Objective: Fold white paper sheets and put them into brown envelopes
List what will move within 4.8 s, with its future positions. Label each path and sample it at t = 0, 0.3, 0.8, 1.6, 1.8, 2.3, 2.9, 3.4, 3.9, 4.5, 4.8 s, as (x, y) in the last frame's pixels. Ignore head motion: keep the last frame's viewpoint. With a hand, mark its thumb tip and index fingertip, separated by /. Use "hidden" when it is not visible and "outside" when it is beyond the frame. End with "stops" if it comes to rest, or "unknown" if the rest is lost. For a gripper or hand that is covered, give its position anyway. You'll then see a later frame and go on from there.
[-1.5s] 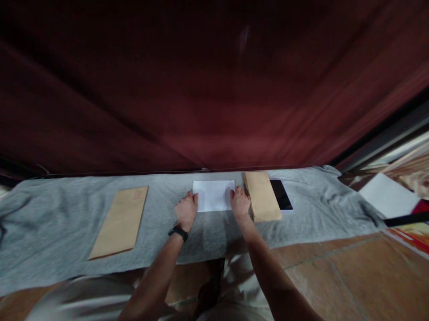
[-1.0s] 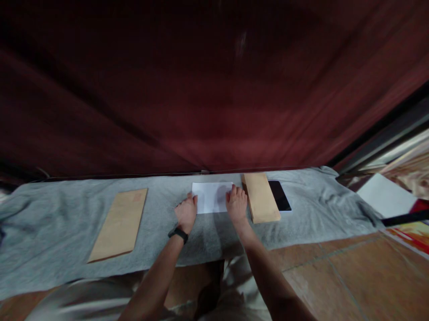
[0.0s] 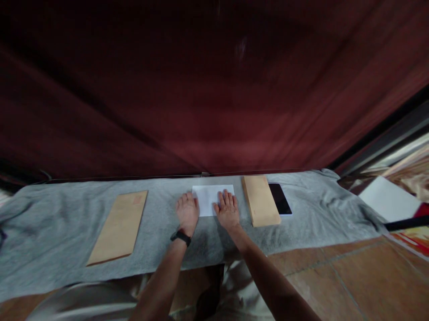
left hand: (198, 199)/(194, 197) (213, 200)/(212, 192) (209, 201)/(210, 191) (204, 199)/(198, 190) (216, 201)/(215, 191) (202, 205)/(197, 194) (202, 206)/(197, 195) (198, 205)/(196, 201) (200, 210)/(197, 211) (216, 205)/(213, 198) (208, 206)/(204, 195)
right hand: (216, 205)/(221, 193) (219, 204)/(220, 194) (212, 196)/(213, 189) (220, 195)/(225, 185) (220, 195)/(225, 186) (217, 196)/(221, 186) (223, 206)/(227, 195) (223, 206)/(228, 196) (213, 212)/(215, 201) (221, 212)/(223, 201) (222, 212)/(224, 201)

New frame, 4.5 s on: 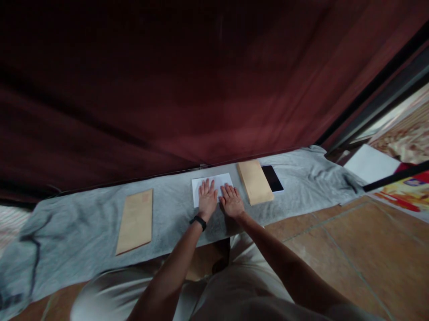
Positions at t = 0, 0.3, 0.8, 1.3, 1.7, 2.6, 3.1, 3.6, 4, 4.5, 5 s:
left hand: (215, 192)/(212, 187) (209, 194)/(203, 186) (204, 197)/(198, 187) (199, 191)/(197, 188) (199, 187)/(195, 187) (203, 193)/(202, 195) (205, 191)/(203, 186) (217, 186)/(216, 178) (213, 188)/(210, 179) (216, 184)/(215, 176) (211, 188)/(209, 179)
right hand: (220, 198)/(221, 188) (221, 198)/(222, 188) (215, 190)/(216, 181) (220, 189)/(222, 179) (212, 201)/(210, 188) (226, 185)/(222, 177) (220, 201)/(217, 192) (220, 201)/(218, 192) (220, 201)/(219, 192) (223, 201)/(221, 191) (212, 186)/(212, 179)

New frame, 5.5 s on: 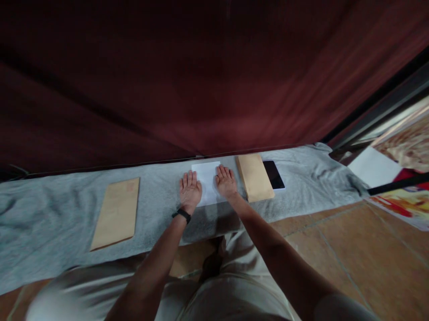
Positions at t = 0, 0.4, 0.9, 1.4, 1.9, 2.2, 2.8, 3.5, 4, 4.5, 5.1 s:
left hand: (198, 183)/(194, 173) (213, 195)/(211, 183) (209, 196)/(206, 184) (221, 179)/(221, 170) (207, 179)/(206, 170) (197, 186)/(196, 175) (197, 186)/(196, 175) (206, 199)/(205, 186) (196, 202)/(195, 189) (200, 202)/(200, 188) (198, 186)/(197, 178)
right hand: (217, 177)/(218, 168) (218, 177)/(219, 169) (219, 193)/(219, 183) (219, 194)/(219, 183) (220, 194)/(219, 183) (219, 193)/(218, 183) (215, 193)/(218, 182) (217, 194)/(219, 182) (221, 196)/(222, 185) (217, 202)/(216, 190) (224, 185)/(222, 178)

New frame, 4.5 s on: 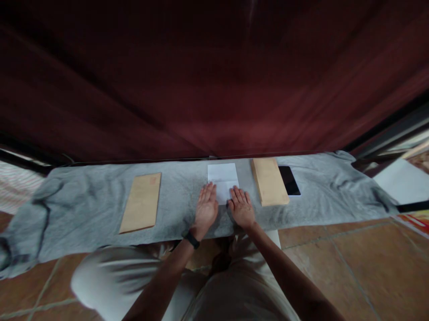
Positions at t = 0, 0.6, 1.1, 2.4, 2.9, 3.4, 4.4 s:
white paper sheet: (223, 184) (223, 183) (224, 185) (223, 189) (223, 192) (221, 194) (217, 196)
left hand: (216, 199)/(216, 186) (214, 184)/(213, 176) (216, 171)/(212, 171) (201, 198)/(208, 193) (209, 200)/(209, 192) unknown
right hand: (231, 202)/(231, 190) (239, 185)/(237, 179) (235, 172)/(234, 173) (221, 196)/(221, 184) (231, 183)/(232, 175) unknown

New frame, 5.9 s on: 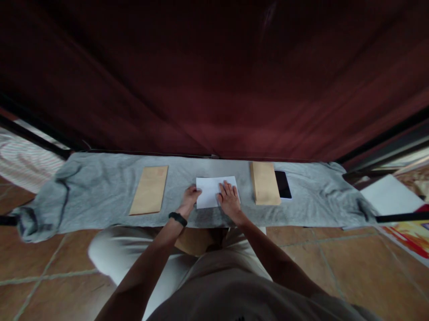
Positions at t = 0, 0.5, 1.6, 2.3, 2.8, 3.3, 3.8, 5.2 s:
left hand: (203, 190)/(201, 189) (202, 185)/(200, 182) (210, 205)/(204, 199) (203, 204)/(204, 197) (217, 190)/(213, 180) (213, 212)/(215, 200) (209, 214)/(217, 203) (204, 194)/(204, 197)
right hand: (219, 196)/(220, 186) (233, 187)/(231, 183) (236, 196)/(235, 193) (223, 204)/(222, 194) (223, 204)/(222, 194) (222, 204)/(222, 194) (226, 206)/(223, 197) (233, 194)/(232, 196)

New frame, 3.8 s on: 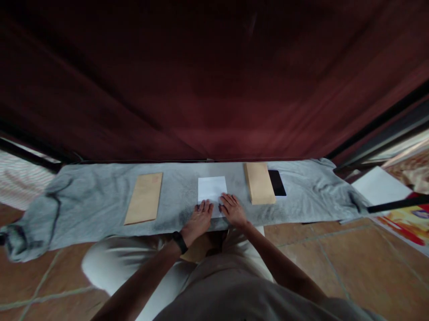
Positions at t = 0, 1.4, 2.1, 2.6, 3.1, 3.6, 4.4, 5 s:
left hand: (205, 218)/(213, 207) (199, 198)/(200, 201) (199, 195)/(198, 197) (200, 195)/(199, 197) (200, 195)/(198, 195) (209, 198)/(211, 188) (206, 198)/(206, 187) (210, 198)/(211, 187)
right hand: (222, 208)/(219, 200) (229, 196)/(228, 198) (228, 193)/(230, 196) (220, 195)/(220, 188) (214, 201)/(217, 190) (214, 199)/(216, 189) stops

